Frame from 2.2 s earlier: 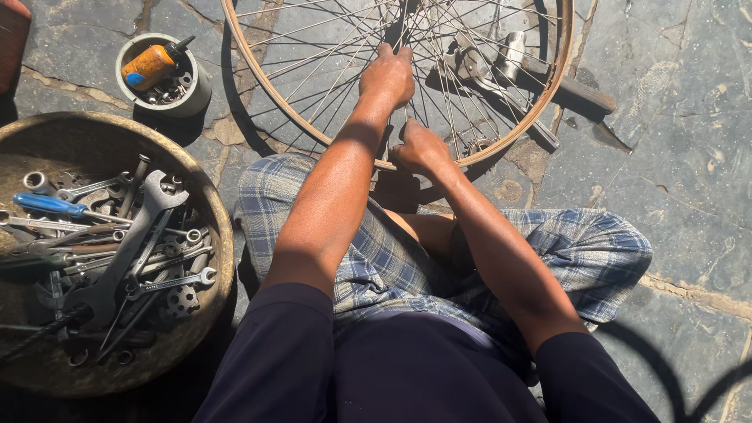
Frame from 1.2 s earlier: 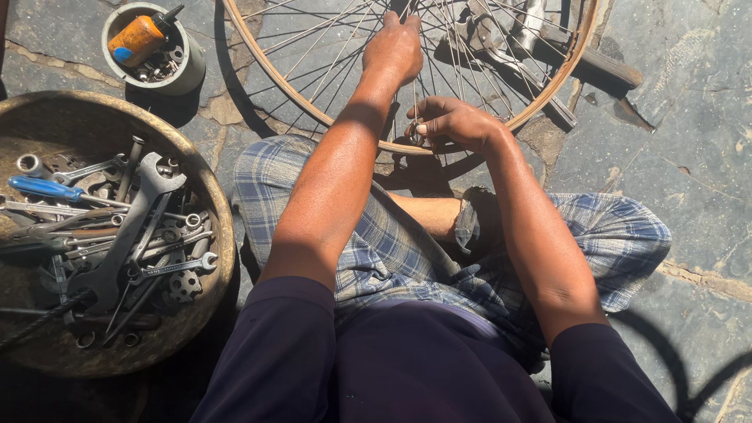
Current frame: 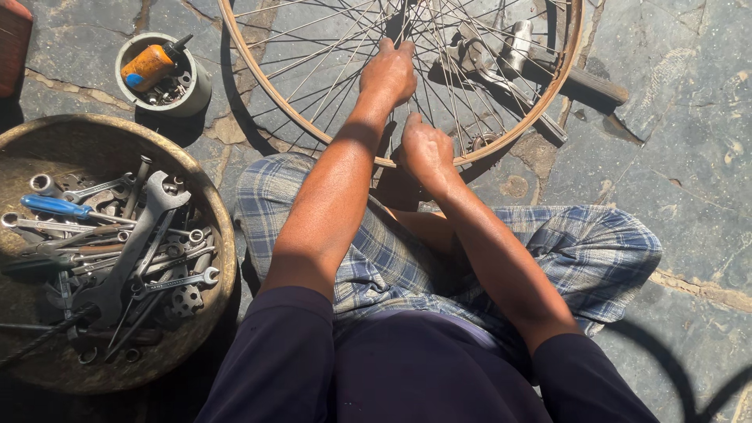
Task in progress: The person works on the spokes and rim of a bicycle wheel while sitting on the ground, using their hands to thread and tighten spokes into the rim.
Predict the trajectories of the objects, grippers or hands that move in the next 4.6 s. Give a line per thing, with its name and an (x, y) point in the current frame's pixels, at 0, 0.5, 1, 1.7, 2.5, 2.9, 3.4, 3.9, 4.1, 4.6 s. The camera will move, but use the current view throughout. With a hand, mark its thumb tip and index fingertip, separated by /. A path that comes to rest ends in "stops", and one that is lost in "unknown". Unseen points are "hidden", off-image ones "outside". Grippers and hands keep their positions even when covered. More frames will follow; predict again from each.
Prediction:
right hand: (407, 144)/(417, 129) (401, 151)/(407, 139) (401, 147)/(412, 131) (423, 149)/(409, 142) (412, 143)/(410, 146) (395, 150)/(406, 139) (416, 147)/(403, 127) (404, 149)/(417, 131) (422, 149)/(406, 134) (399, 151)/(407, 127)

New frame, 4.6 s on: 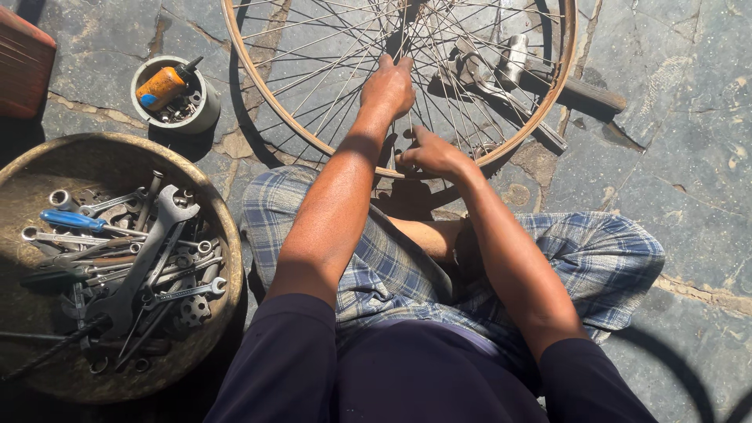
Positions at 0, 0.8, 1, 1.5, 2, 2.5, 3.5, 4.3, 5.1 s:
right hand: (402, 159)/(409, 135) (417, 155)/(405, 144) (411, 156)/(406, 149) (403, 159)/(408, 150) (414, 159)/(421, 147) (410, 161)/(419, 149) (427, 157)/(415, 142) (410, 160)/(423, 141) (415, 157)/(410, 134)

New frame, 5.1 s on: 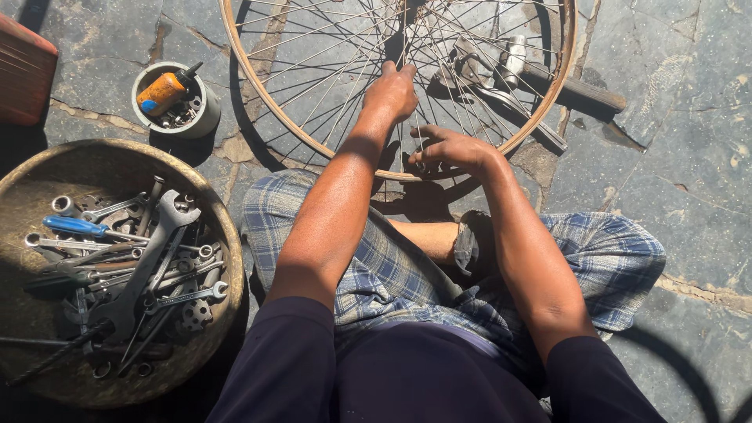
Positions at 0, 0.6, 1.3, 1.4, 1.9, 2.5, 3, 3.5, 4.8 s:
rusty spoked bicycle wheel: (399, 22) (399, 24) (400, 23) (401, 26) (404, 24) (408, 30) (410, 27) (404, 28) (409, 37)
small round metal spoke key: (423, 166) (421, 160) (423, 165) (423, 167) (423, 164) (433, 155) (459, 155) (432, 196) (468, 175)
left hand: (410, 97)/(408, 73) (409, 94)/(408, 71) outside (389, 391)/(479, 351) (446, 126)/(439, 89) (425, 124)/(409, 112) (427, 134)/(425, 119) (433, 128)/(423, 104) (445, 141)/(436, 115)
right hand: (419, 159)/(414, 137) (426, 154)/(416, 147) (413, 157)/(410, 149) (413, 164)/(417, 153) (420, 158)/(419, 154) (424, 146)/(425, 148) (452, 128)/(456, 146) (431, 178)/(431, 178) (459, 165)/(464, 164)

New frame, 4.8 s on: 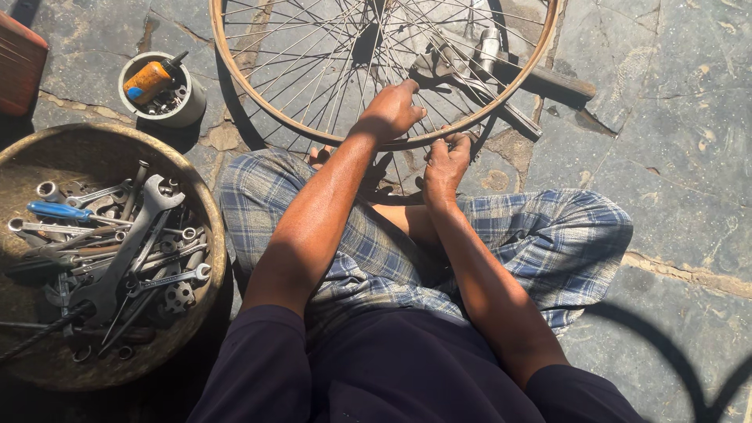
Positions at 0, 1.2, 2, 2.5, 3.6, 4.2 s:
rusty spoked bicycle wheel: (382, 9) (381, 9) outside outside outside (401, 1)
small round metal spoke key: (447, 147) (425, 154) (469, 140) (452, 129) (406, 143) (395, 145)
left hand: (422, 112)/(413, 89) (413, 102)/(367, 60) (405, 93)/(350, 48) (405, 101)/(358, 48) (385, 96)/(352, 58) (396, 101)/(359, 59)
right hand: (438, 137)/(442, 136) (413, 156)/(420, 157) (471, 118)/(463, 111) (452, 117)/(450, 108) (393, 135)/(394, 139) (387, 145)/(404, 130)

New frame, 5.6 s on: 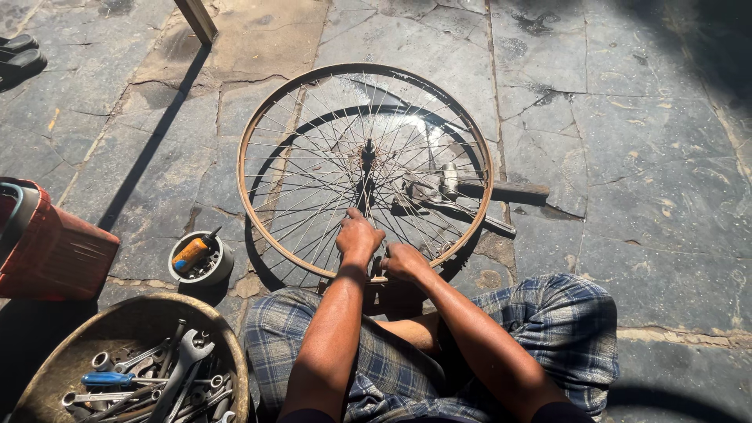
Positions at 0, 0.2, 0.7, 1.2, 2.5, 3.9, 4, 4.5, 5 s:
left hand: (380, 234)/(345, 210) (380, 232)/(344, 208) (381, 232)/(344, 207) (381, 230)/(344, 205) (381, 229)/(347, 206) (331, 120)/(347, 105) (318, 106)/(338, 89) (466, 103)/(496, 76) (370, 195)/(362, 181)

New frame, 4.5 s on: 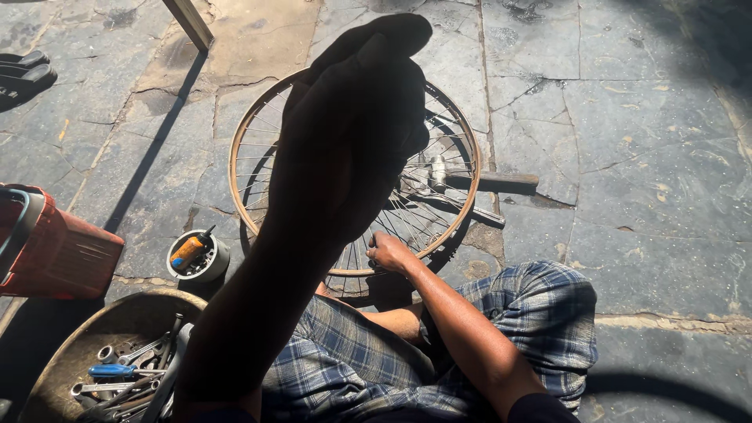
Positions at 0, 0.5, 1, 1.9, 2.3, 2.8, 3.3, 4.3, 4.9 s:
rusty spoked bicycle wheel: (355, 167) (351, 171) (340, 164) (342, 163) (334, 159) (353, 163) (345, 165) stops
left hand: (342, 69)/(379, 43) (352, 187)/(344, 173) (360, 222)/(329, 184) (357, 201)/(330, 171) (279, 154)/(308, 126) (366, 213)/(341, 197) (367, 227)/(328, 192) (359, 229)/(326, 197) (360, 230)/(327, 198)
right hand: (367, 251)/(373, 244) (360, 252)/(367, 243) (366, 251)/(356, 248) (370, 249)/(359, 245) (361, 251)/(354, 246) (368, 251)/(366, 245) (368, 258)/(373, 249) (366, 260)/(361, 259) (355, 264)/(361, 251)

